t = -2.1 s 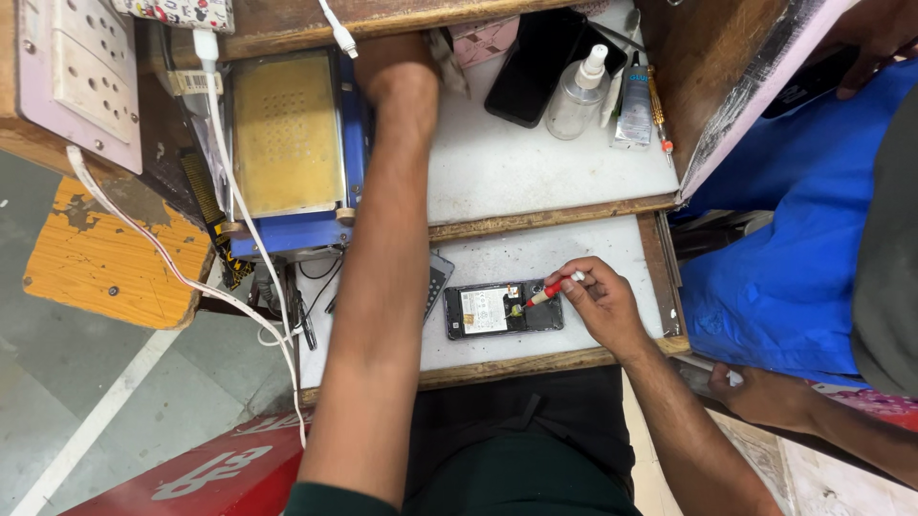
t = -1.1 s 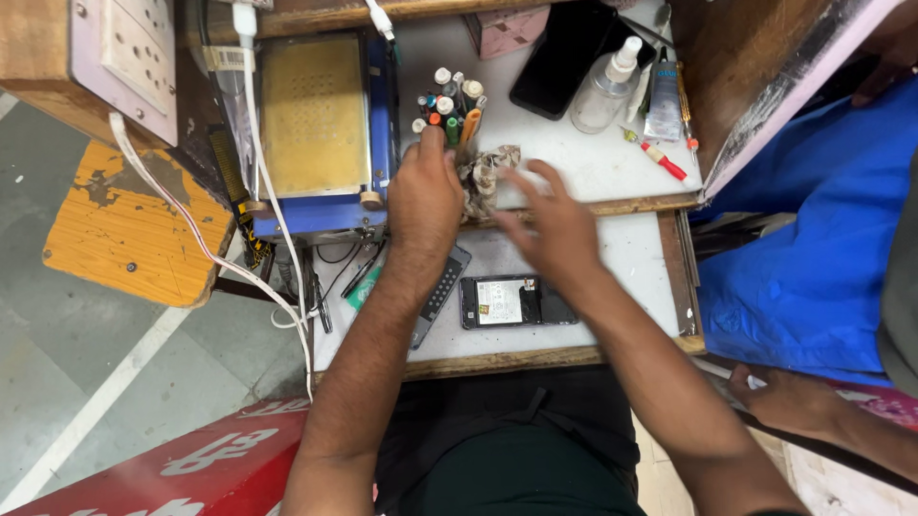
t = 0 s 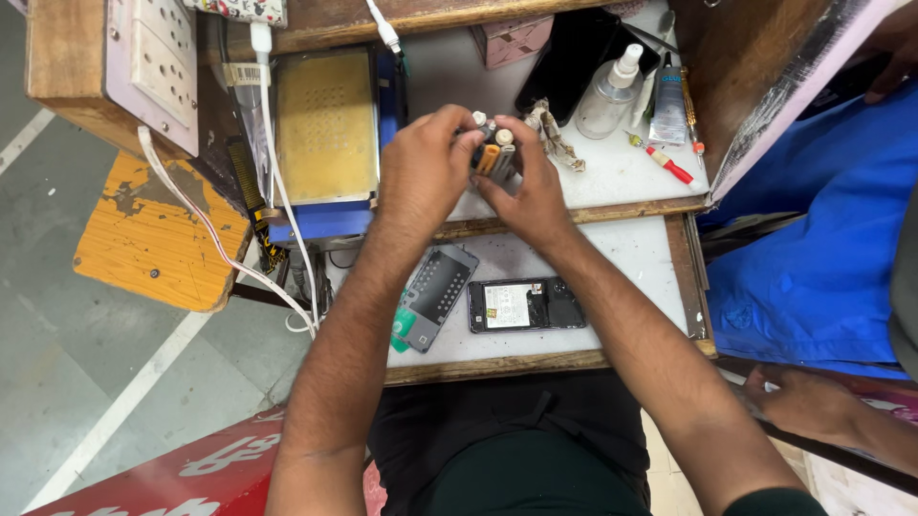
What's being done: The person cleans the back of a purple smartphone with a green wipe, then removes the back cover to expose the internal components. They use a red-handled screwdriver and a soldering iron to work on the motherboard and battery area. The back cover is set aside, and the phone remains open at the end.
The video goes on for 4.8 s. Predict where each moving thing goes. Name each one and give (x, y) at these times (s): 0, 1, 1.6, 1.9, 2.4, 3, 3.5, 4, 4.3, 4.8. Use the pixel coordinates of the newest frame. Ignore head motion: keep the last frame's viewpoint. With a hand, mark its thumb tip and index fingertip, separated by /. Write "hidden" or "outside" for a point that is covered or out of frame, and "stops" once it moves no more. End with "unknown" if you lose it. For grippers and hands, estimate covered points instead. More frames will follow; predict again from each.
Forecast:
crumpled stained rag: (552, 136) (552, 136) (552, 136) (544, 142) (565, 160) stops
blue and cream screwdriver: (470, 126) (406, 100) (405, 216) (448, 253) (438, 280) (463, 277) (461, 281) (457, 277) (457, 275) (564, 285)
left hand: (480, 134)/(469, 127) (381, 81)/(363, 65) (376, 204)/(361, 183) (451, 248)/(420, 233) (458, 278)/(429, 270) (483, 284)/(456, 265) (484, 283)/(458, 269) (474, 282)/(450, 266) (480, 278)/(450, 267) (452, 156)/(425, 121)
right hand: (471, 178)/(497, 113) (453, 172)/(496, 88) (554, 220)/(547, 205) (544, 172)/(540, 155) (576, 292)/(560, 283) (538, 345)/(540, 295) (537, 340)/(538, 291) (537, 341)/(538, 292) (537, 335)/(538, 289) (565, 304)/(557, 284)

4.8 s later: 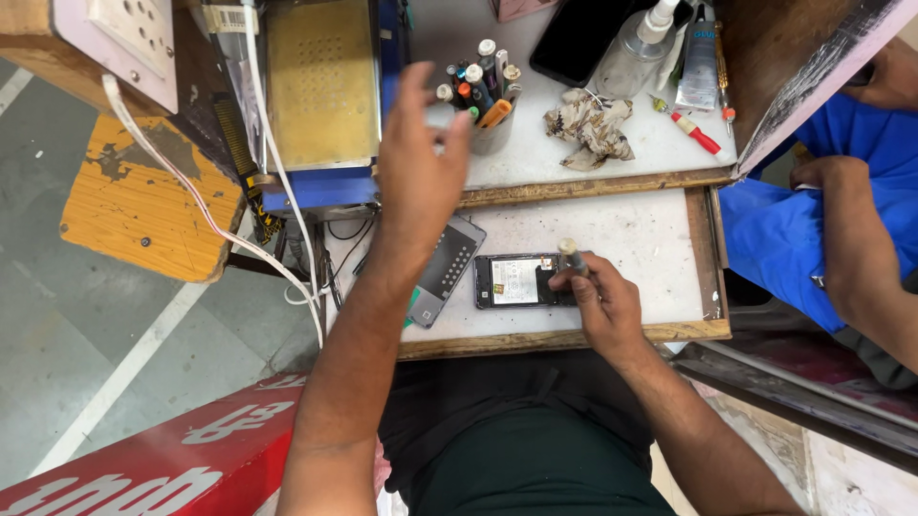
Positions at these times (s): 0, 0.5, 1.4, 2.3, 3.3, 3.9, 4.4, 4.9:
grey cup of tools: (483, 122) (483, 122) (483, 122) (483, 122) (483, 122) (485, 113) (446, 68) (449, 79)
blue and cream screwdriver: (572, 259) (587, 264) (618, 252) (624, 238) (508, 51) hidden hidden hidden
black and cream screwdriver: (449, 96) (360, 103) (453, 234) (476, 249) (460, 248) (479, 245) stops
left hand: (460, 120)/(430, 80) (326, 87)/(315, 77) (455, 231)/(434, 220) (487, 255)/(468, 238) (480, 251)/(460, 238) (487, 255)/(474, 238) (488, 251)/(470, 234) (489, 253)/(470, 231)
right hand: (573, 280)/(565, 259) (580, 279)/(573, 258) (608, 273)/(600, 256) (615, 258)/(604, 245) (504, 82)/outside (468, 144)/(463, 77) (439, 110)/(414, 32) outside

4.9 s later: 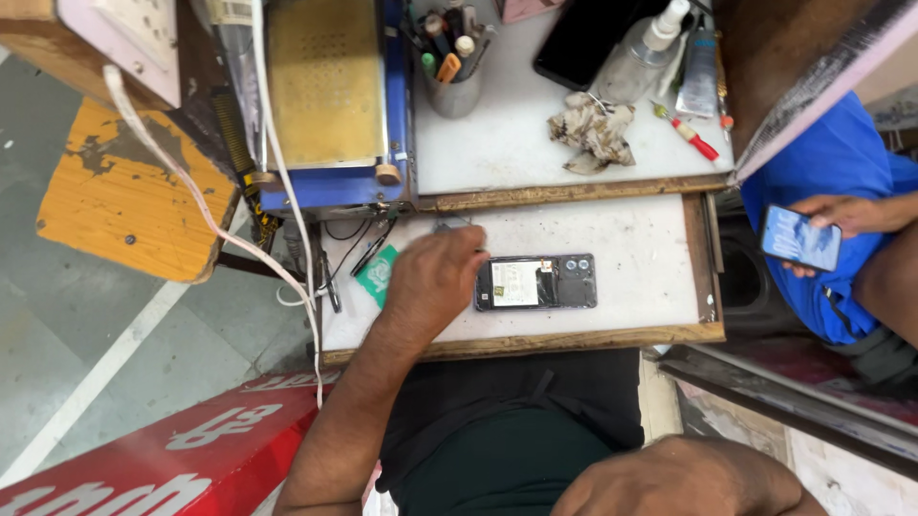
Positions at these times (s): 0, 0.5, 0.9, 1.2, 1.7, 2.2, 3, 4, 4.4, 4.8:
black and cream screwdriver: (479, 244) (477, 242) (471, 245) (451, 244) (460, 241) (480, 249) stops
left hand: (488, 255)/(470, 233) (486, 250)/(467, 232) (483, 250)/(463, 230) (473, 254)/(445, 235) (479, 254)/(455, 236) (494, 253)/(472, 232) stops
right hand: outside outside (500, 307)/(494, 295) (501, 286)/(500, 266) stops

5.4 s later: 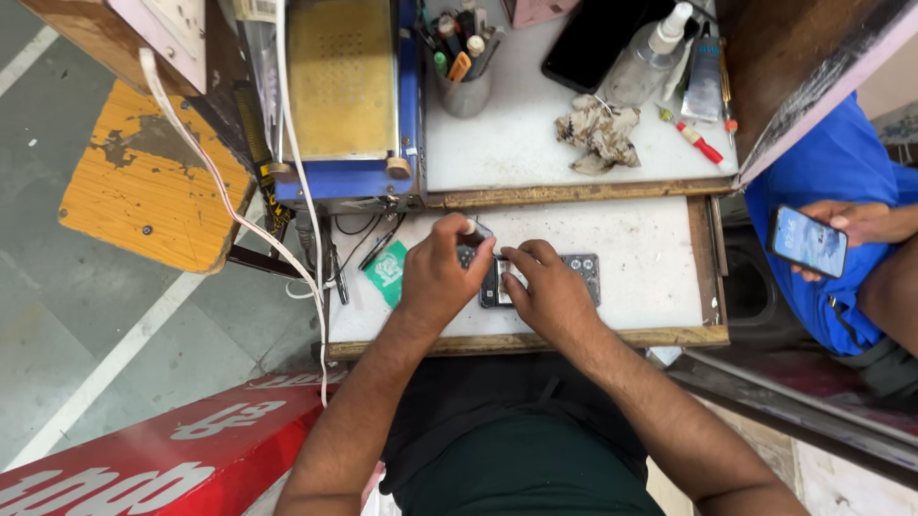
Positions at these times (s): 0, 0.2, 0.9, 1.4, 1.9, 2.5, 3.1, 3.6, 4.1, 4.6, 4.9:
black and cream screwdriver: (472, 235) (451, 235) (435, 239) (450, 238) (472, 246) (449, 264) (478, 276) (486, 274) (479, 269) (469, 262) (467, 263)
left hand: (492, 244)/(465, 222) (471, 242)/(436, 225) (451, 249)/(421, 226) (469, 248)/(438, 227) (483, 256)/(465, 239) (470, 270)/(437, 257) (486, 281)/(467, 269) (491, 279)/(477, 263) (492, 276)/(478, 258) (489, 274)/(471, 253) (491, 273)/(471, 254)
right hand: (505, 279)/(503, 251) (500, 269)/(500, 253) (519, 237)/(520, 242) (492, 259)/(501, 252) (511, 291)/(503, 277) (505, 336)/(496, 321) stops

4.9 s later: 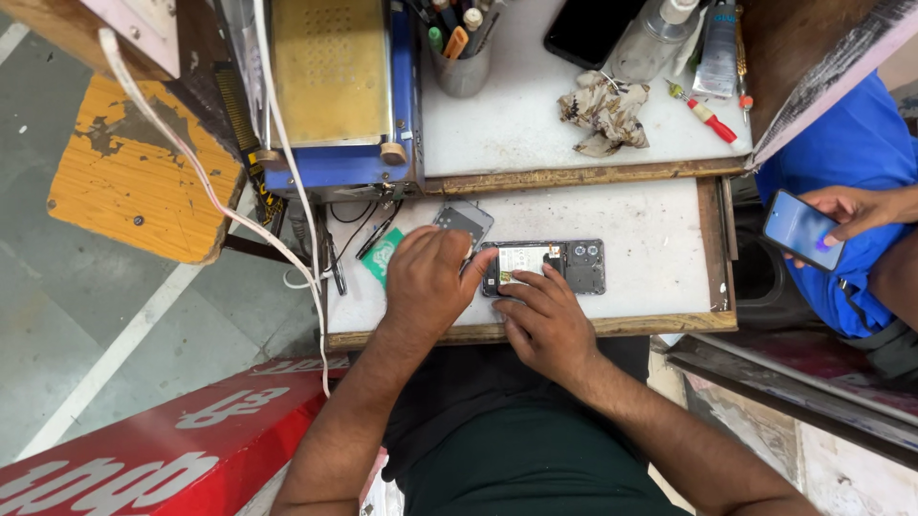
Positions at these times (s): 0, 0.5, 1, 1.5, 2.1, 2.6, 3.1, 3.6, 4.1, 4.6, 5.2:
black and cream screwdriver: (468, 251) (467, 241) (471, 245) (465, 248) (490, 258) (480, 258) (456, 265) (488, 270) (485, 268) (480, 260) (487, 266)
left hand: (492, 261)/(471, 242) (493, 256)/(473, 234) (494, 256)/(472, 234) (482, 260)/(458, 237) (491, 266)/(475, 249) (487, 265)/(466, 249) (480, 264)/(449, 256) (505, 277)/(488, 261) (492, 275)/(473, 255) stops

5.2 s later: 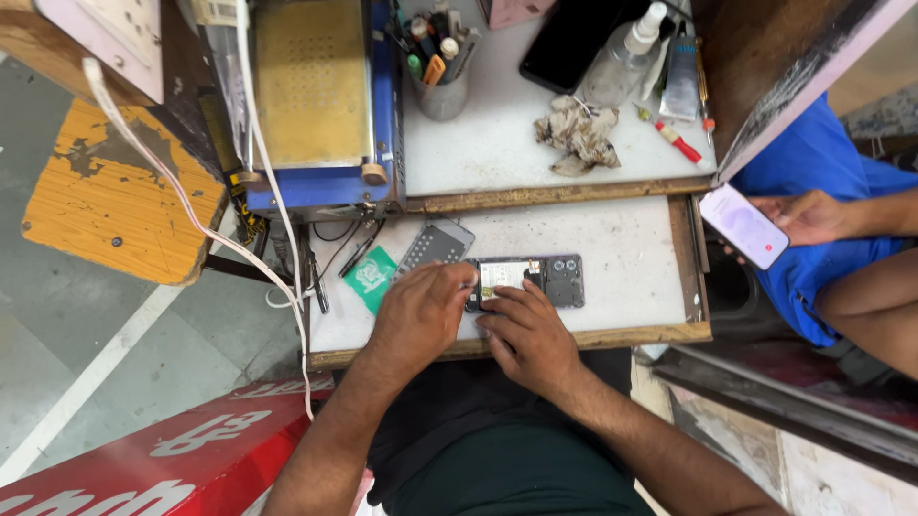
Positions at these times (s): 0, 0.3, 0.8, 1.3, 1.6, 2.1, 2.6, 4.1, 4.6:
black and cream screwdriver: (469, 282) (458, 277) (455, 272) (470, 276) (472, 275) (465, 272) (471, 274) (471, 273) (436, 295)
left hand: (475, 287)/(456, 270) (478, 286)/(456, 267) (475, 281)/(444, 264) (483, 285)/(465, 269) (484, 285)/(470, 266) (478, 282)/(462, 262) (481, 283)/(461, 262) (482, 286)/(457, 268) (461, 301)/(426, 286)
right hand: (491, 336)/(481, 321) (490, 335)/(481, 321) (493, 335)/(485, 319) (490, 336)/(484, 321) (486, 349)/(476, 338) unknown

